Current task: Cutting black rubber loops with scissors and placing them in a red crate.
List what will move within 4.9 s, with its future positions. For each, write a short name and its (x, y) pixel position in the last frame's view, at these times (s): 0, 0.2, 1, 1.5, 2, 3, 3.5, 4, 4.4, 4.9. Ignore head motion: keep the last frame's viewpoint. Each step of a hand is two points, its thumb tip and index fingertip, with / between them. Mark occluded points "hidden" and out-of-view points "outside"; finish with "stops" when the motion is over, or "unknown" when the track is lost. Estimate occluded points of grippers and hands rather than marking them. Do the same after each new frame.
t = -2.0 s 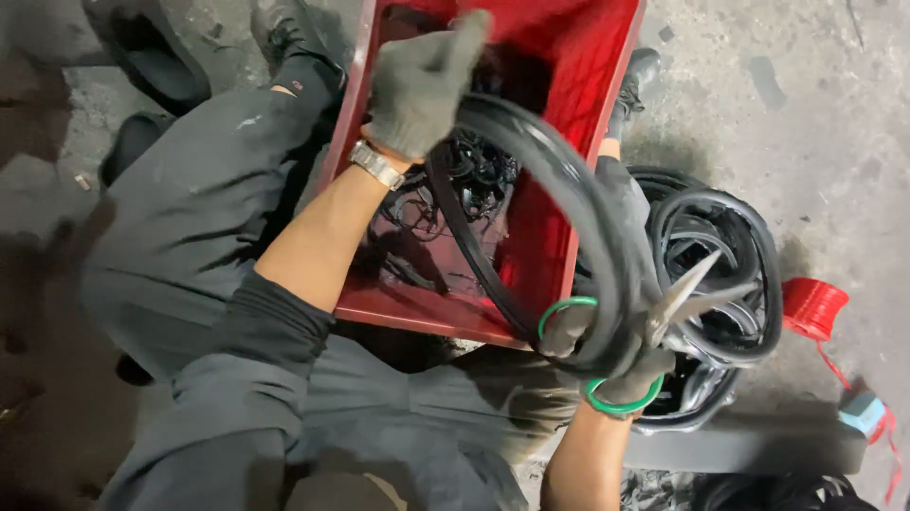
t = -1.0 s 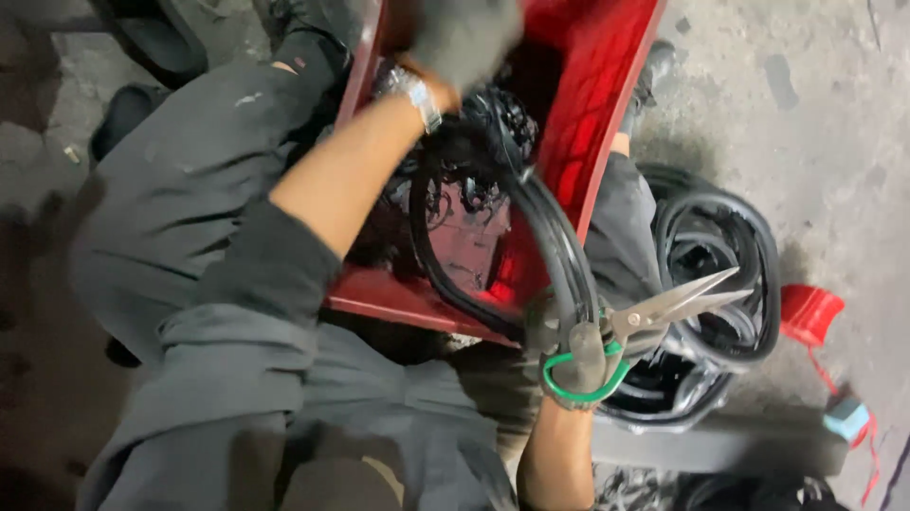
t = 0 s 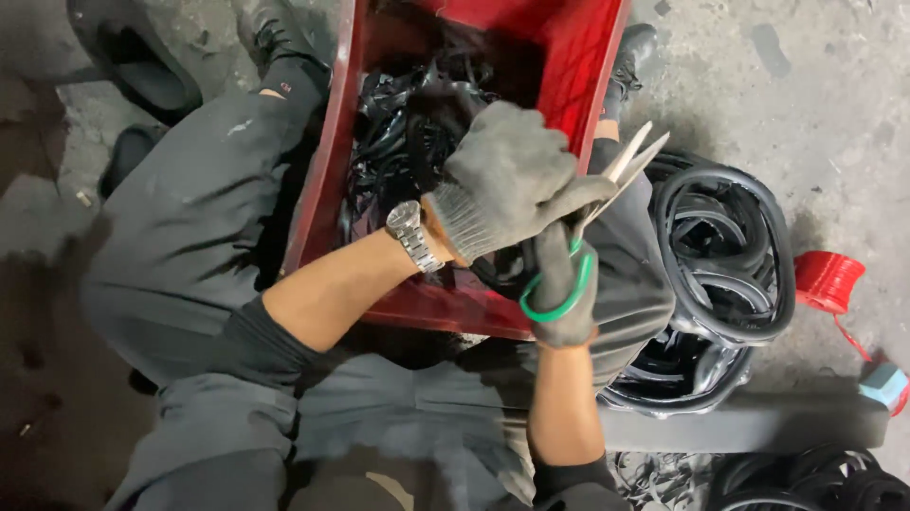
green-handled scissors: (579, 227) (589, 230) (658, 367) (662, 340) (632, 331) (597, 342) (617, 354) (604, 347) (600, 347) (599, 339)
black rubber loop: (512, 248) (501, 243) (550, 244) (526, 245) (520, 263) (490, 222) (513, 262) (498, 257) (502, 261) (494, 255)
left hand: (612, 208)/(555, 191) (591, 160)/(603, 150) unknown
right hand: (550, 227)/(527, 214) (556, 231)/(532, 226) (601, 300)/(594, 280) (609, 320)/(611, 290) (585, 344)/(579, 306) (541, 352)/(557, 311) (562, 361)/(576, 320) (546, 347)/(565, 310) (564, 344)/(563, 311) (566, 337)/(550, 316)

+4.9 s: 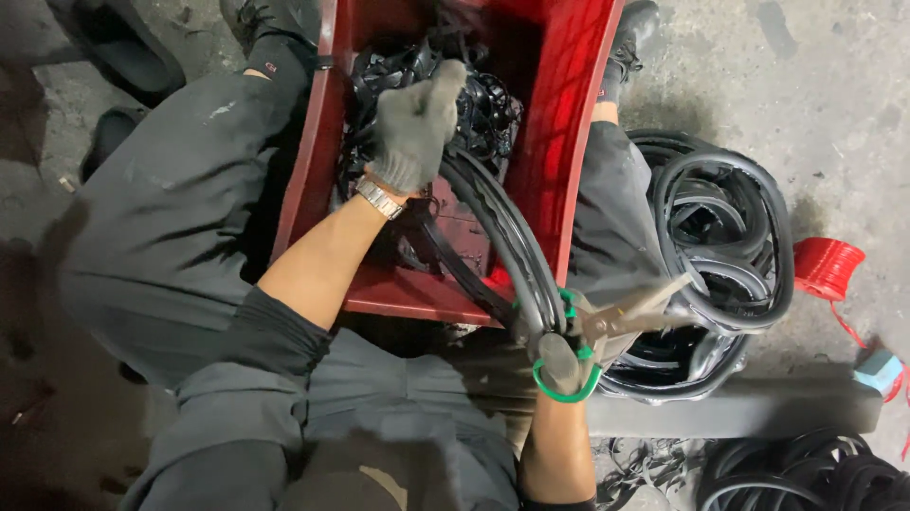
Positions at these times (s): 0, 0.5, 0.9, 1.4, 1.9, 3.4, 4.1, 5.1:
green-handled scissors: (597, 325) (550, 256) (582, 289) (562, 276) (591, 281) (622, 330) (616, 322) (617, 315)
black rubber loop: (491, 241) (483, 250) (487, 226) (501, 266) (497, 221) (506, 234) (506, 242) (497, 215)
left hand: (464, 72)/(450, 133) (581, 217)/(538, 206) (515, 51)/(483, 67) (522, 275)/(537, 255) (386, 120)/(372, 127) (442, 56)/(410, 89) (475, 89)/(459, 120) (435, 20)/(434, 72)
right hand: (564, 323)/(548, 303) (519, 256)/(509, 243) (549, 294)/(541, 272) (539, 288)/(520, 265) (600, 286)/(551, 263) (559, 317)/(589, 311) (617, 342)/(581, 307) (626, 326)/(590, 292)

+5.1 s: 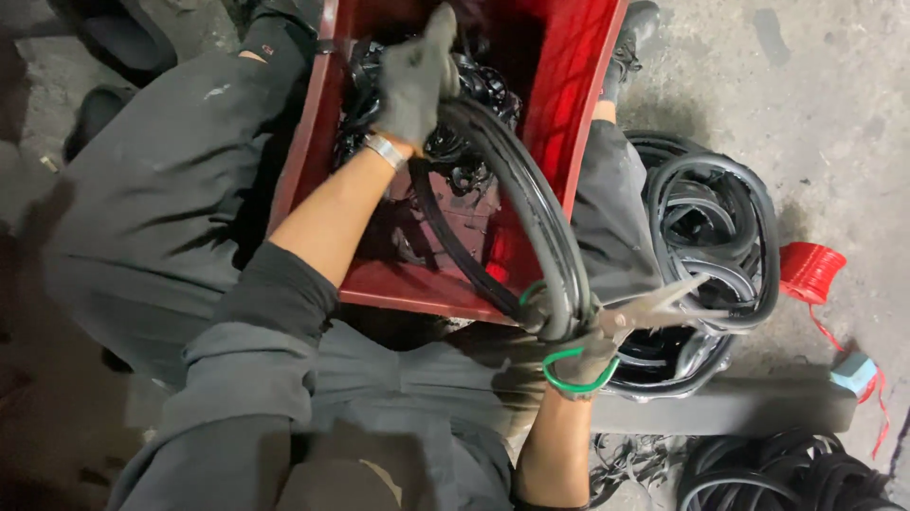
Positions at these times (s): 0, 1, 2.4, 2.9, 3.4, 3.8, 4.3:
green-handled scissors: (614, 322) (596, 308) (584, 320) (578, 307) (583, 321) (583, 315) (574, 296)
black rubber loop: (500, 220) (501, 222) (494, 240) (499, 241) (500, 249) (511, 216) (482, 177)
right hand: (623, 333)/(589, 299) (607, 309)/(546, 303) (569, 331)/(560, 308) (562, 322)/(540, 291) (566, 332)/(566, 309) (562, 329)/(530, 302) (535, 298)/(543, 291)

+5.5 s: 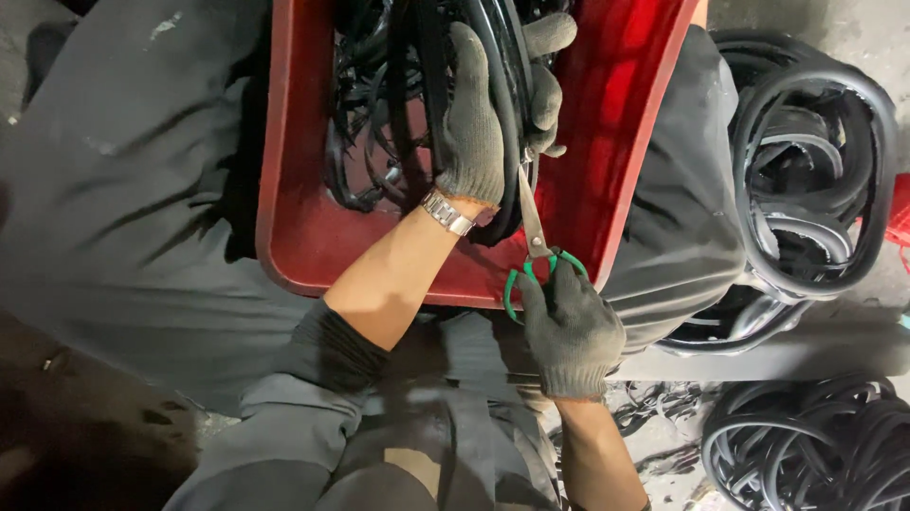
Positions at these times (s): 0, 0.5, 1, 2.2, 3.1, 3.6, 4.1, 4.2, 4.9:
green-handled scissors: (536, 244) (532, 241) (592, 214) (532, 215) (567, 199) (534, 206) (544, 255) (529, 253) (520, 236)
black rubber loop: (483, 106) (479, 109) (490, 110) (482, 116) (478, 112) (464, 120) (472, 110) stops
left hand: (459, 35)/(558, 28) (460, 41)/(562, 38) (477, 36)/(583, 52) (472, 45)/(570, 67) (459, 50)/(573, 86) (400, 24)/(511, 16) (423, 13)/(528, 61) (433, 7)/(527, 38) (445, 5)/(520, 55)
right hand: (521, 275)/(556, 257) (516, 267)/(551, 251) (573, 246)/(573, 232) (511, 249)/(550, 232) (543, 227)/(573, 207) (501, 245)/(532, 218) (529, 287)/(557, 265) (516, 286)/(548, 266) (506, 267)/(539, 260)

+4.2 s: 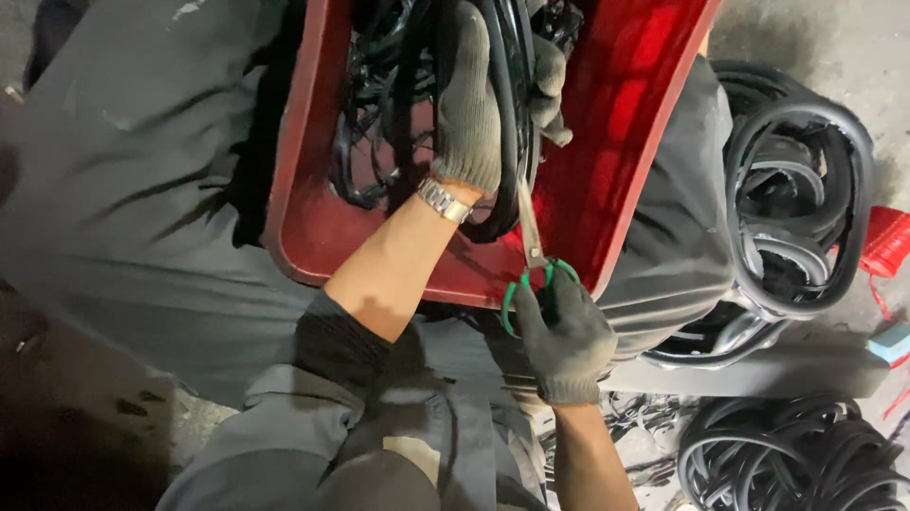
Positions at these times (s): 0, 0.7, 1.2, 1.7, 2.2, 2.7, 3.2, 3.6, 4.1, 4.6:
green-handled scissors: (535, 254) (526, 237) (528, 229) (530, 221) (530, 216) (532, 195) (533, 220) (532, 201) (545, 195) (532, 193)
left hand: (462, 11)/(548, 46) (466, 10)/(535, 62) (464, 2)/(542, 51) (464, 16)/(546, 70) (460, 14)/(541, 71) (477, 18)/(545, 68) (469, 18)/(543, 50) (476, 24)/(550, 72) (494, 29)/(572, 27) (493, 39)/(568, 36)
right hand: (522, 286)/(553, 267) (512, 267)/(544, 261) (514, 257)/(545, 249) (515, 251)/(544, 248) (509, 247)/(547, 230) (512, 228)/(547, 217) (513, 248)/(550, 233) (512, 236)/(551, 217) (527, 228)/(559, 209) (512, 229)/(550, 214)

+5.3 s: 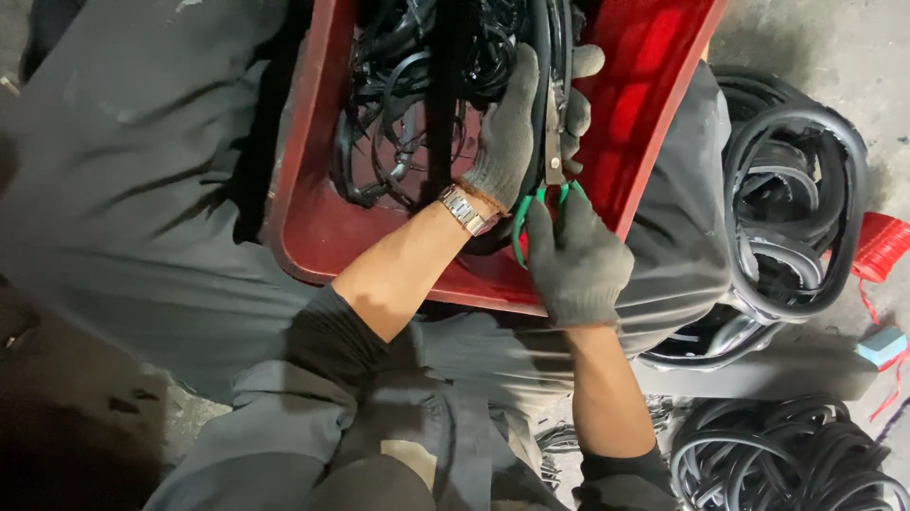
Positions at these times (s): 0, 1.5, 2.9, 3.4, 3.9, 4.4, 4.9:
green-handled scissors: (553, 168) (554, 221) (540, 215) (616, 187) (552, 215) (537, 200) (586, 195)
left hand: (524, 47)/(588, 59) (483, 29)/(581, 20) (509, 39)/(587, 44) (527, 61)/(607, 83) (514, 51)/(592, 75) (501, 42)/(589, 61) (504, 44)/(593, 69)
right hand: (535, 203)/(564, 188) (546, 256)/(561, 239) (523, 244)/(551, 250) (597, 216)/(597, 201) (536, 243)/(565, 223) (516, 230)/(554, 216) (572, 231)/(568, 222)

